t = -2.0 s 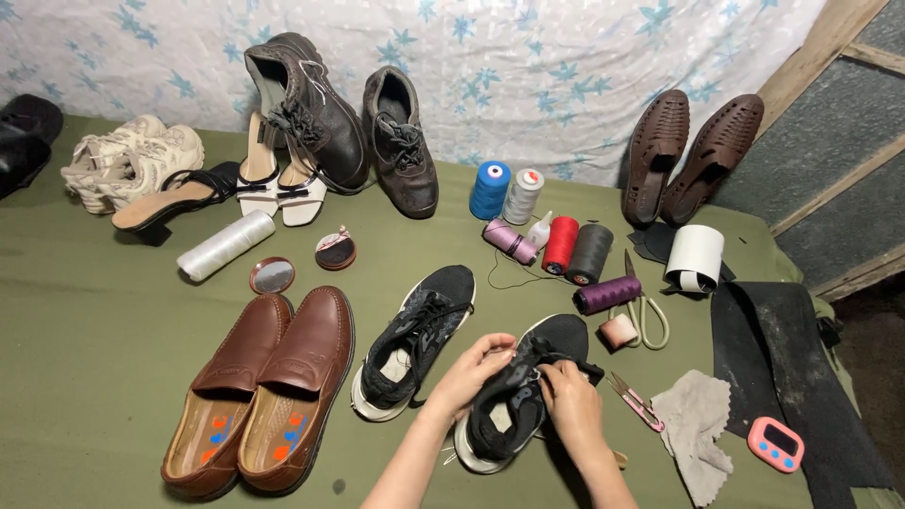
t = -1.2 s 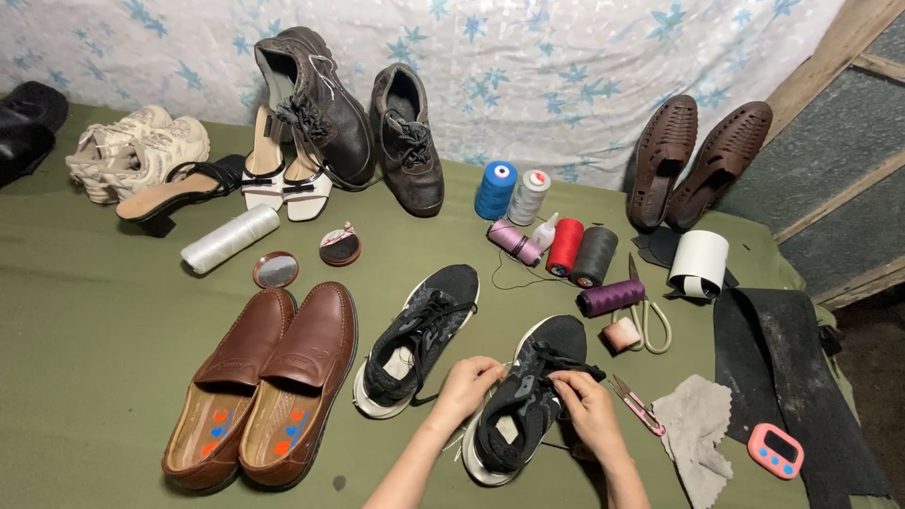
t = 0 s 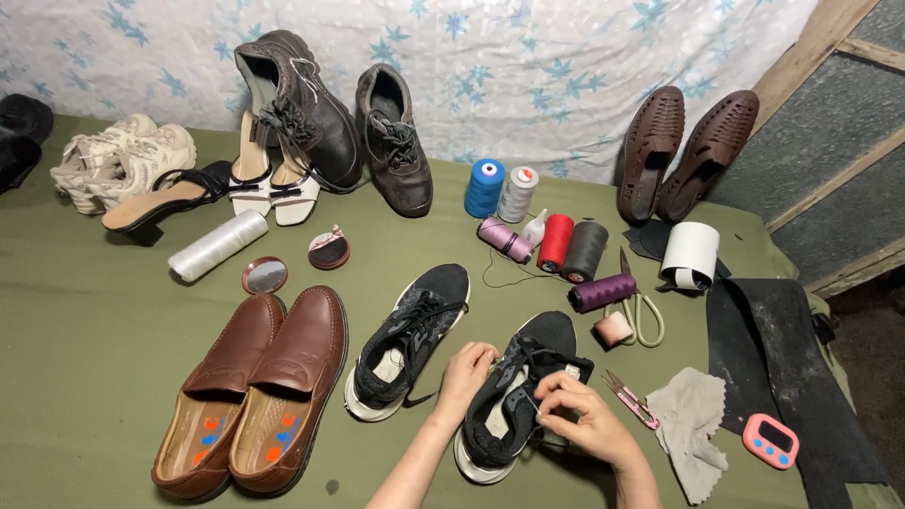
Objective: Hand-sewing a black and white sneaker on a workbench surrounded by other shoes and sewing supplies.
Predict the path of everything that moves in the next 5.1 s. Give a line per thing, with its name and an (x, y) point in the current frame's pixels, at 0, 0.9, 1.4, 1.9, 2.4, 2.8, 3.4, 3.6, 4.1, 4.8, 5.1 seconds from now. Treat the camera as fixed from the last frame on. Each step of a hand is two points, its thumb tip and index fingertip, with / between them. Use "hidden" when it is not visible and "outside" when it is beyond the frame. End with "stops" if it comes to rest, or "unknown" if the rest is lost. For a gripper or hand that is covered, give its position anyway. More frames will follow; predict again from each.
black and white sneaker: (515, 394) (518, 399) (521, 398) (527, 397) (513, 393) (512, 391) (513, 394) (513, 394) (515, 395) (539, 401) (554, 405)
wooden-handled awl: (609, 456) (609, 456) (609, 456) (593, 455) (594, 441) (526, 385) (535, 387) (533, 386) (532, 385) (561, 404) hidden
white stitching thread: (520, 396) (531, 379) (489, 394) (433, 377) stops
left hand: (489, 354)/(499, 358) (498, 362)/(492, 374) (473, 394)/(473, 378) (511, 401)/(494, 358) (479, 379)/(490, 357) (483, 380)/(488, 358) (484, 381)/(490, 358) (485, 382)/(492, 359) (488, 383)/(493, 358) (509, 443)/(524, 396) (524, 444)/(544, 399)
right hand: (538, 417)/(544, 421) (567, 355)/(569, 366) (510, 488)/(515, 490) (594, 461)/(594, 445) (606, 456)/(599, 437) (528, 392)/(531, 383) (538, 395)/(543, 385) (537, 392)/(542, 386) (536, 393)/(539, 384) (565, 416)/(563, 399) (575, 410)/(563, 400)

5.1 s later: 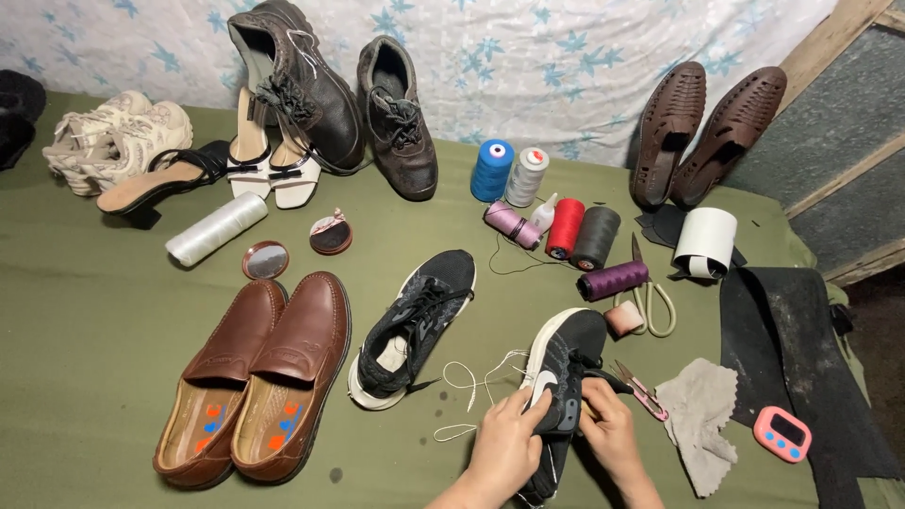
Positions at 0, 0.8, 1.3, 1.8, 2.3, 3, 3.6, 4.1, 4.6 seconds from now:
black and white sneaker: (559, 399) (553, 405) (548, 404) (553, 397) (544, 390) stops
white stitching thread: (471, 386) (498, 371) (519, 365) (517, 355) (511, 340) (516, 337) (515, 343) (513, 341) (507, 342)
left hand: (528, 438)/(548, 393) (520, 385)/(526, 391) (505, 366)/(507, 376) (504, 367)/(513, 374) (513, 347)/(503, 359) (506, 360)/(502, 369) (508, 355)/(498, 366) (519, 361)/(520, 345) (523, 360)/(522, 360)
right hand: (580, 404)/(568, 394) (579, 414)/(570, 399) (572, 409)/(567, 395) (564, 410)/(555, 383) (546, 406)/(540, 388) (548, 412)/(547, 392) stops

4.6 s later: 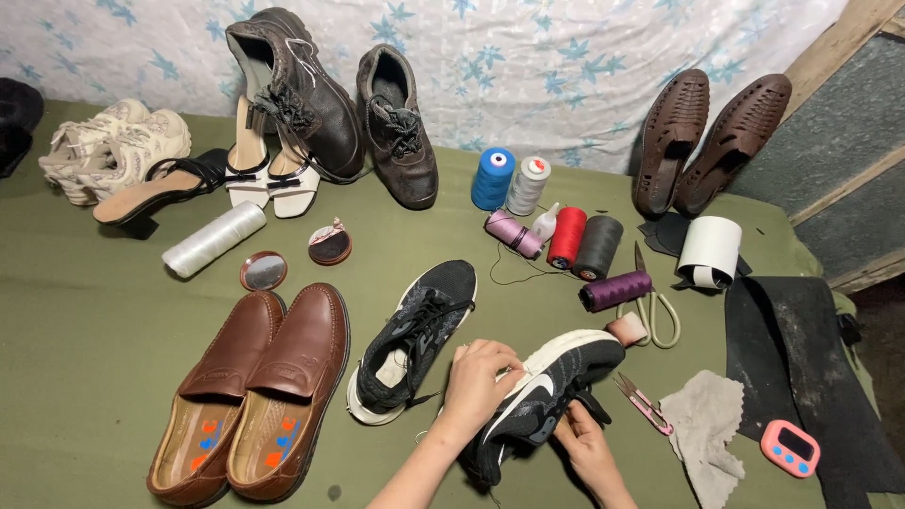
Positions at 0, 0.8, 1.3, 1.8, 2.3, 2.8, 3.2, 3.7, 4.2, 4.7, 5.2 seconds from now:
black and white sneaker: (544, 397) (545, 400) (511, 369) (509, 378) stops
wooden-handled awl: hidden (575, 424) (592, 434) (625, 506) stops
white stitching thread: (506, 370) (496, 403) (490, 422) (475, 427) (460, 432) (445, 437) (445, 437) (445, 436) (446, 436) (528, 357) (553, 361)
left hand: (524, 372)/(523, 372) (524, 370)/(521, 369) (484, 348)/(489, 342) (487, 361)/(491, 358) (489, 364)/(492, 361) (486, 364)/(489, 359) (486, 364)/(491, 361) (487, 363)/(492, 364) (486, 363)/(491, 362) (485, 364)/(490, 363) (463, 350)/(466, 350)
right hand: (553, 422)/(548, 407) (569, 429)/(576, 409) (592, 453)/(586, 432) (539, 368)/(538, 360) (523, 353)/(520, 349) (525, 358)/(519, 360) (517, 355)/(520, 360) (510, 353)/(515, 357) (517, 351)/(519, 361) (540, 357)/(534, 360) (565, 352)/(560, 348)

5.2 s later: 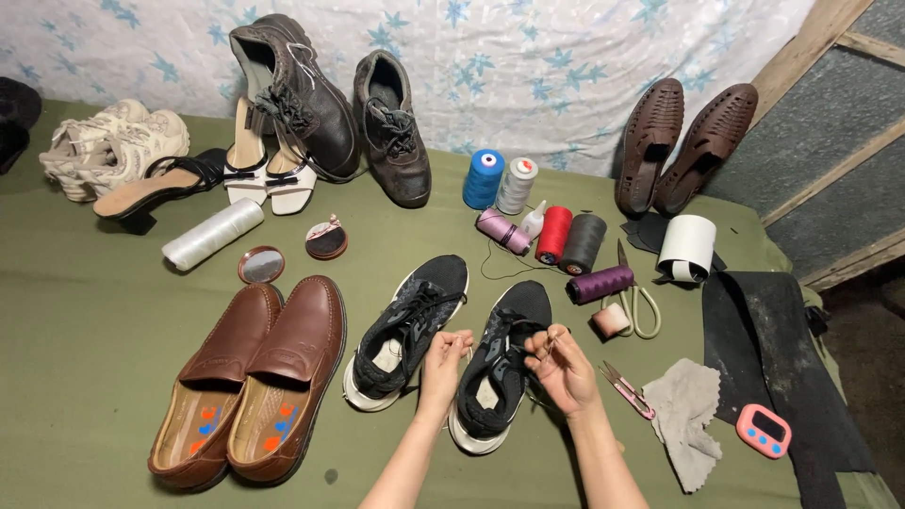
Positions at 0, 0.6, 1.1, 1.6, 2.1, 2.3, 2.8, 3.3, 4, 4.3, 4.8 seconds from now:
black and white sneaker: (501, 368) (531, 390) (524, 389) (520, 388) (484, 385) (481, 383) stops
wooden-handled awl: (607, 429) (607, 429) (607, 429) (607, 429) (607, 429) (607, 429) (566, 402) (499, 362) (481, 360) stops
white stitching thread: (544, 348) (479, 413) (475, 371) (468, 383) (522, 375) (537, 391) stops
left hand: (458, 340)/(461, 339) (475, 332)/(475, 341) (458, 335)/(455, 348) (449, 373)/(446, 381) (480, 416)/(468, 391) (458, 386)/(445, 397) (446, 382)/(441, 400) stops
right hand: (555, 339)/(551, 335) (585, 363)/(581, 364) (571, 362)/(567, 359) (577, 367)/(576, 365) (578, 371)/(577, 364) (558, 421)/(572, 391) (560, 424)/(557, 401) (506, 380)/(511, 373) (494, 380)/(498, 377) stops

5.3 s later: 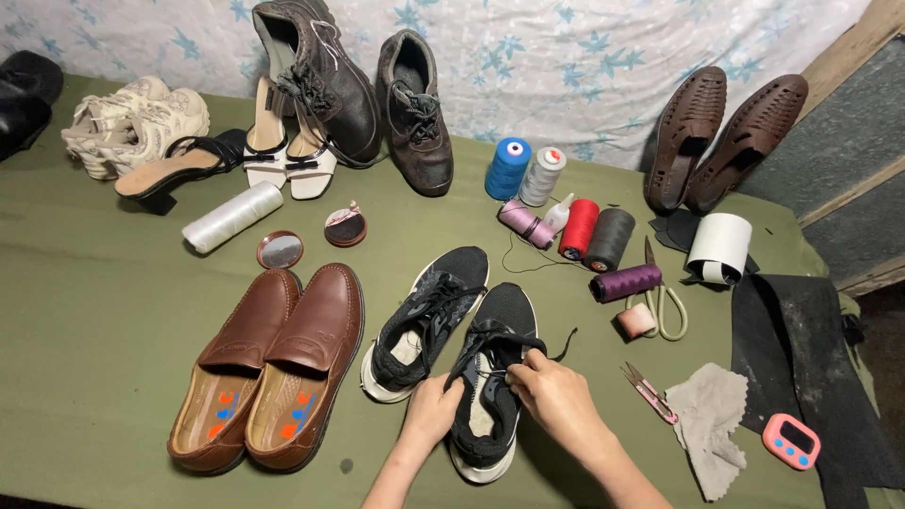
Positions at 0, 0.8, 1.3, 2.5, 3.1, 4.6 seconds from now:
black and white sneaker: (492, 382) (499, 382) (539, 376) (546, 386) (549, 386) (577, 400)
white stitching thread: (555, 392) (555, 392) (555, 392) (441, 413) (449, 412) (463, 412)
left hand: (459, 379)/(450, 401) (482, 387)/(470, 400) (545, 426)/(523, 378) (519, 367)/(520, 372) (524, 371)/(523, 376) (558, 369)/(560, 367)
right hand: (513, 383)/(514, 376) (512, 391)/(513, 377) (561, 397)/(553, 388) (579, 411)/(579, 395) (584, 407)/(580, 393) (580, 433)/(580, 418)

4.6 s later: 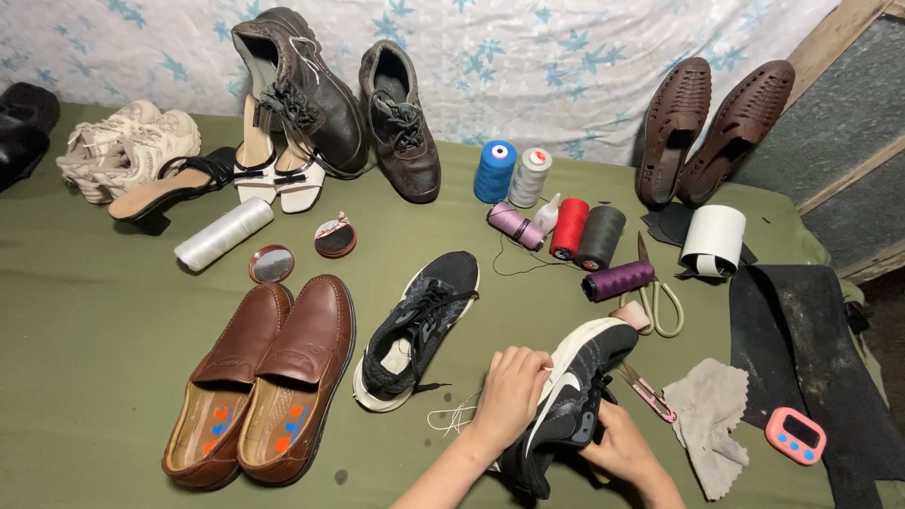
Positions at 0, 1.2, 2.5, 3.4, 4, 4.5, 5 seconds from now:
black and white sneaker: (568, 402) (528, 383) stops
wooden-handled awl: hidden (608, 376) (632, 424) stops
white stitching thread: (452, 418) (437, 417) (433, 417) (516, 375) (522, 370) (515, 372) (517, 376)
left hand: (546, 371)/(548, 369) (501, 366)/(509, 360) (501, 371)/(509, 370) (511, 387)/(511, 371) (511, 384)/(510, 374) (505, 378)/(506, 386) (505, 377)/(506, 386)
right hand: (576, 434)/(575, 419) (576, 400)/(577, 389) (525, 361)/(540, 372) (525, 355)/(526, 356) (534, 352)/(534, 342) (530, 351)/(528, 346) (534, 368)/(537, 368)

